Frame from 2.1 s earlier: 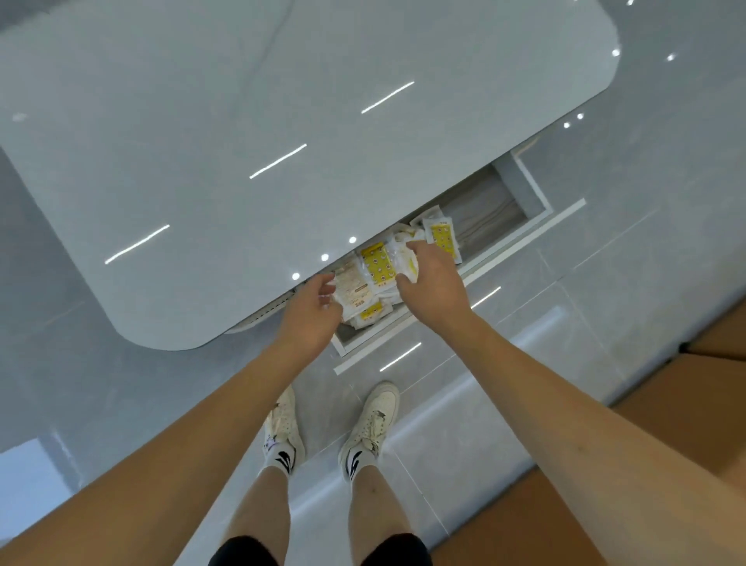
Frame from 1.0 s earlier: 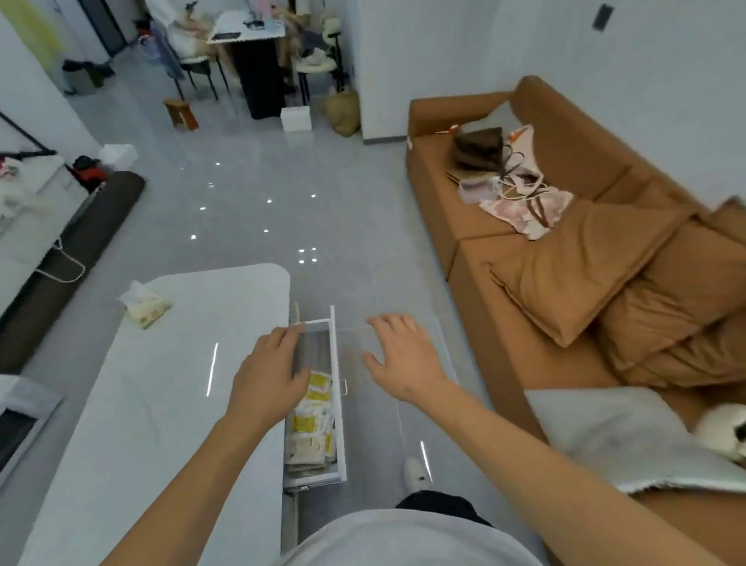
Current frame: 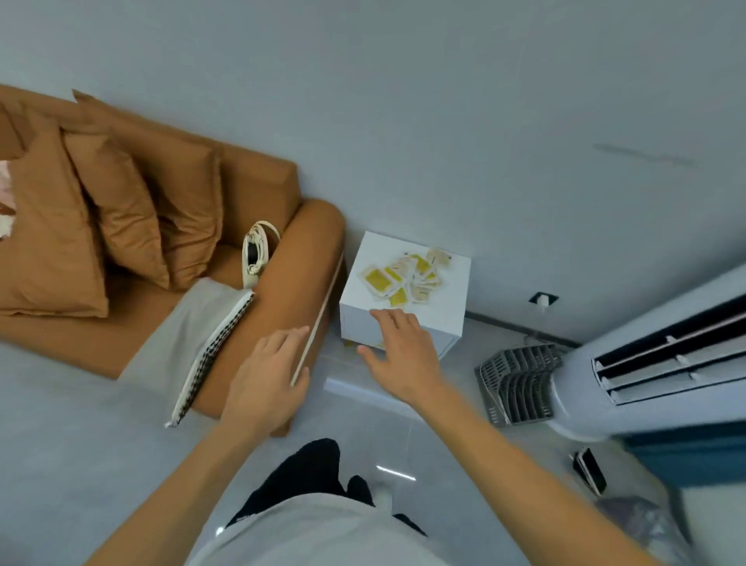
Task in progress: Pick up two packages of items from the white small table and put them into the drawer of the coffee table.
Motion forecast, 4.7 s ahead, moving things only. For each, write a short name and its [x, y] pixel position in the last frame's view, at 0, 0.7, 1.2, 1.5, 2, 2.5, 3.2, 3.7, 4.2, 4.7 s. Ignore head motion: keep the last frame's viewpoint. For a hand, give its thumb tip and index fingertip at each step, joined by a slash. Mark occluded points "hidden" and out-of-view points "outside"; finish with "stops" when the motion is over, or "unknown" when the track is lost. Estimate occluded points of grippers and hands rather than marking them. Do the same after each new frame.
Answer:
yellow snack packets: [378, 280] [378, 280] [378, 280] [379, 280] [376, 281] [369, 276] [370, 260] [355, 204] [348, 233] [248, 400]
beige snack packets: [403, 268] [403, 268] [403, 268] [402, 264] [398, 264] [405, 262] [408, 253] [395, 188] [377, 200] [271, 313]
left hand: [305, 369]/[306, 327] [376, 249]/[374, 232] [384, 276]/[367, 274] [386, 272]/[361, 274] [385, 279]/[364, 277] [377, 276]/[365, 269] [376, 257]/[372, 253] [360, 203]/[352, 195] [352, 229]/[331, 224] [244, 393]/[212, 402]
right hand: [362, 344]/[375, 311] [428, 267]/[436, 255] [414, 270]/[419, 263] [400, 266]/[412, 255] [397, 270]/[406, 259] [409, 257]/[417, 251] [409, 244]/[413, 243] [398, 182]/[395, 176] [382, 192]/[372, 184] [266, 302]/[248, 295]

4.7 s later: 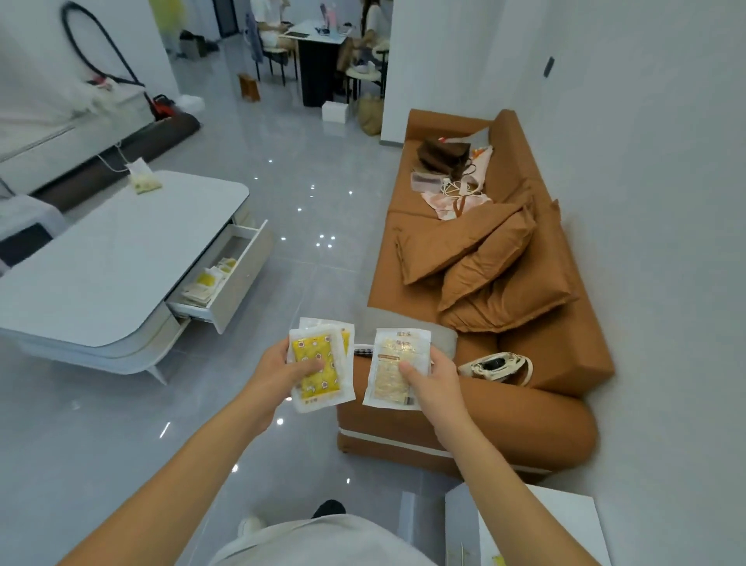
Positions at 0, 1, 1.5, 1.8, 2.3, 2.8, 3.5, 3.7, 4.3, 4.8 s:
yellow snack packets: [321, 365] [132, 245] [137, 215] [162, 229] [199, 275] [203, 274] [183, 225] [183, 225] hidden hidden
beige snack packets: [397, 368] [193, 233] [185, 200] [194, 213] [215, 255] [214, 260] [188, 190] [188, 190] hidden hidden
left hand: [326, 361]/[320, 343] [135, 247]/[130, 242] [140, 215]/[131, 212] [162, 226]/[156, 228] [198, 271]/[194, 272] [203, 271]/[192, 279] [159, 171]/[148, 169] [140, 153]/[129, 147] [194, 164]/[206, 154] [266, 293]/[295, 278]
right hand: [404, 361]/[406, 344] [200, 234]/[199, 229] [189, 200]/[189, 198] [197, 212]/[197, 210] [214, 253]/[216, 253] [217, 257]/[218, 254] [173, 170]/[173, 165] [164, 150]/[167, 143] [212, 174]/[234, 171] [263, 326]/[301, 331]

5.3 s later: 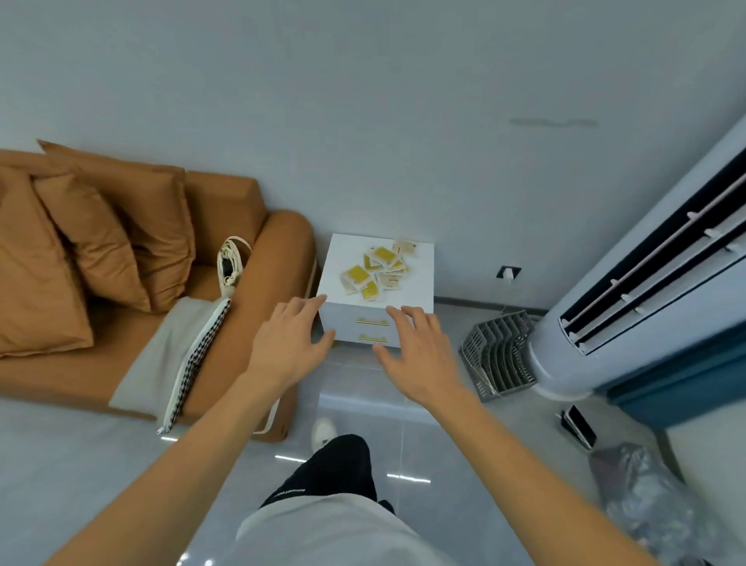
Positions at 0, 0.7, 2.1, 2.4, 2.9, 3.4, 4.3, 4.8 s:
yellow snack packets: [356, 277] [356, 277] [357, 272] [357, 280] [361, 282] [358, 278] [247, 246] outside
yellow snack packets: [385, 256] [385, 256] [382, 254] [391, 257] [391, 265] [389, 255] [283, 213] [48, 484]
left hand: [332, 326]/[322, 293] [349, 251]/[341, 244] [358, 270]/[348, 270] [359, 277]/[350, 279] [362, 279]/[356, 282] [359, 275]/[355, 276] [253, 238]/[240, 245] outside
right hand: [376, 342]/[391, 307] [383, 244]/[389, 233] [379, 254]/[385, 250] [387, 255]/[391, 254] [389, 264]/[395, 259] [387, 256]/[390, 251] [273, 206]/[265, 197] [24, 494]/[14, 482]

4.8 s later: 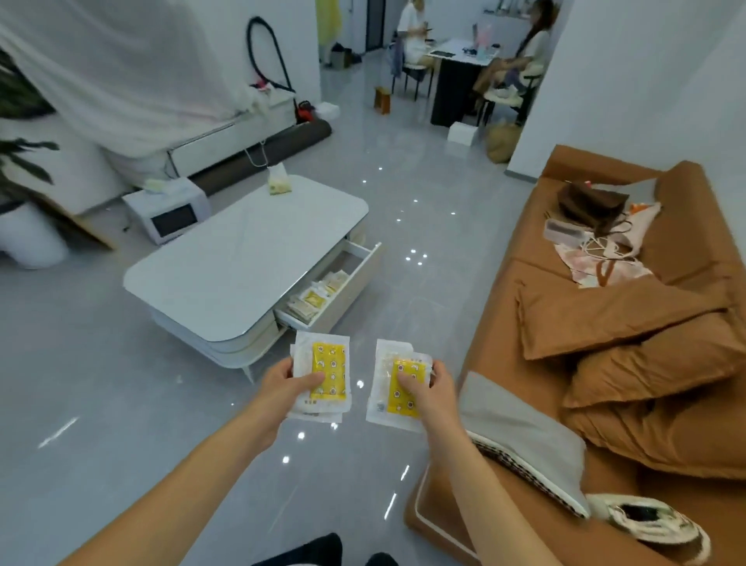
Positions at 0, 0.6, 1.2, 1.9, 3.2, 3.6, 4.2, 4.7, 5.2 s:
yellow snack packets: [324, 373] [281, 275] [308, 285] [310, 287] hidden hidden hidden hidden hidden
yellow snack packets: [401, 385] [333, 269] [331, 272] [322, 268] [343, 247] [343, 247] hidden hidden hidden
left hand: [326, 378]/[323, 365] [282, 274]/[280, 271] [309, 284]/[306, 286] [312, 296]/[295, 294] [328, 262]/[322, 259] [351, 199]/[351, 194] [446, 305]/[475, 301] outside outside
right hand: [398, 375]/[408, 367] [331, 260]/[337, 255] [330, 269]/[333, 262] [319, 283]/[318, 272] [329, 251]/[333, 244] [361, 204]/[374, 200] [451, 343]/[485, 357] outside outside

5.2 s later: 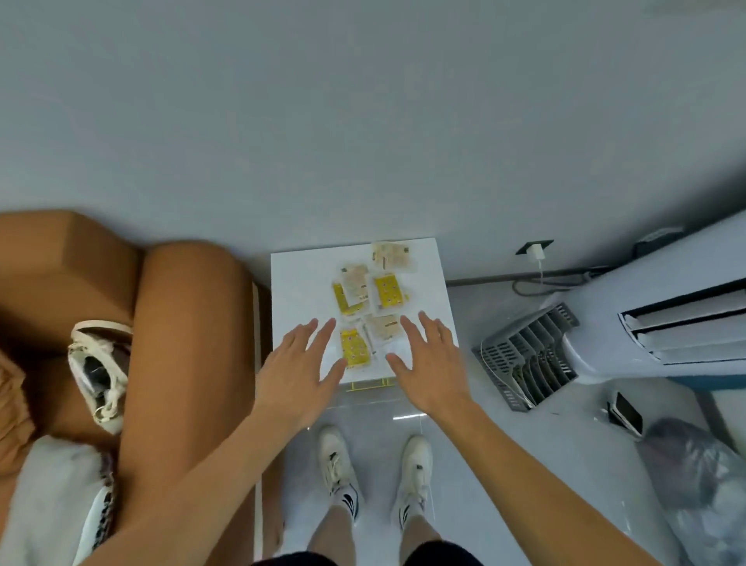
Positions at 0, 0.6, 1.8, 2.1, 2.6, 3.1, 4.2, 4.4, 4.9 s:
beige and yellow snack packets: [353, 286] [353, 286] [339, 293] [336, 292] [335, 291] [330, 295] hidden hidden hidden
beige snack packets: [390, 254] [390, 254] [418, 269] [382, 300] [375, 303] [384, 287] outside hidden hidden
left hand: [342, 354]/[330, 315] [366, 299]/[362, 278] [349, 309]/[338, 287] [349, 303]/[332, 286] [349, 298]/[315, 281] [339, 299]/[322, 293] unknown
right hand: [391, 351]/[407, 316] [379, 295]/[388, 258] [416, 277]/[420, 264] [387, 297]/[395, 282] [377, 299]/[390, 277] [383, 290]/[390, 281] outside unknown

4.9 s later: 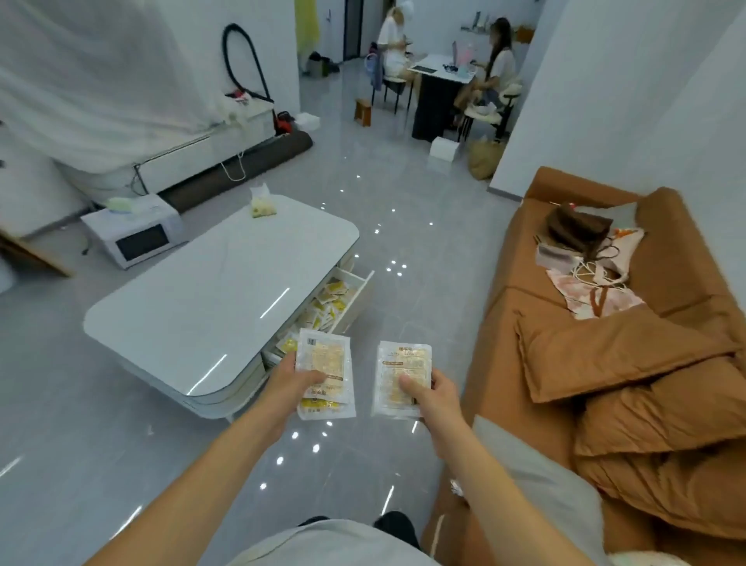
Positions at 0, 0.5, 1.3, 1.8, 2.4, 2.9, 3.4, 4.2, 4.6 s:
beige and yellow snack packets: [325, 373] [287, 305] [295, 334] [294, 299] hidden hidden hidden hidden hidden
beige snack packets: [402, 378] [330, 294] [310, 321] [305, 293] hidden hidden hidden hidden hidden
left hand: [324, 378]/[321, 355] [282, 311]/[284, 295] [296, 337]/[291, 337] [293, 304]/[286, 302] [313, 209]/[312, 198] [451, 346]/[471, 335] outside outside outside
right hand: [401, 382]/[403, 372] [330, 294]/[330, 287] [312, 317]/[314, 315] [310, 291]/[310, 287] [334, 213]/[342, 213] [462, 367]/[486, 370] outside outside outside

